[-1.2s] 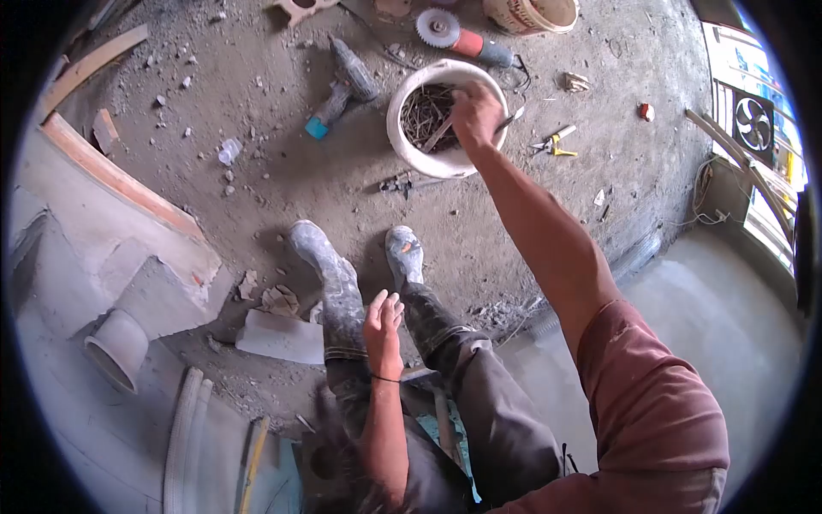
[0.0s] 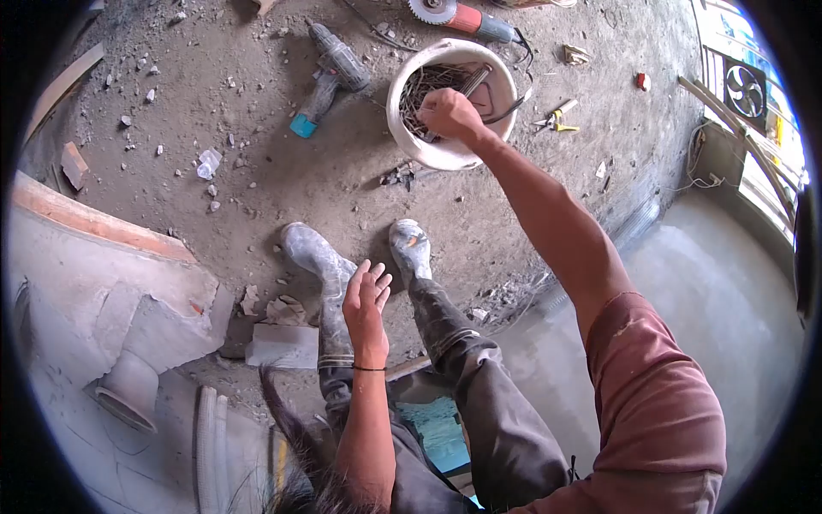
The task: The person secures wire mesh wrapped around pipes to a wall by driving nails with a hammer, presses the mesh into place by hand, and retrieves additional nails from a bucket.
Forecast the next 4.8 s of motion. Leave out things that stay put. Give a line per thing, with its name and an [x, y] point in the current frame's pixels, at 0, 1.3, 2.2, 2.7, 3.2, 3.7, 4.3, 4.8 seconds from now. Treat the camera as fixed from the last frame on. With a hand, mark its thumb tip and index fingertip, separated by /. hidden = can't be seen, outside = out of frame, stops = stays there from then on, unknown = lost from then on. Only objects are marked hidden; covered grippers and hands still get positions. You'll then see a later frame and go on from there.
small bunch of nails: hidden [414, 118] [430, 100] [413, 95] [419, 190] [301, 508] [257, 448] [244, 425]
left hand: [364, 274]/[368, 263] [362, 269]/[372, 258] [346, 268]/[362, 256] [341, 269]/[359, 255] [372, 332]/[369, 306] outside [291, 504]/[285, 502] [241, 428]/[240, 421]
right hand: [429, 102]/[427, 104] [412, 121]/[414, 122] [436, 89]/[428, 92] [413, 94]/[412, 90] [415, 188]/[405, 179] [294, 507]/[292, 503] [311, 483]/[308, 478] [237, 384]/[242, 383]

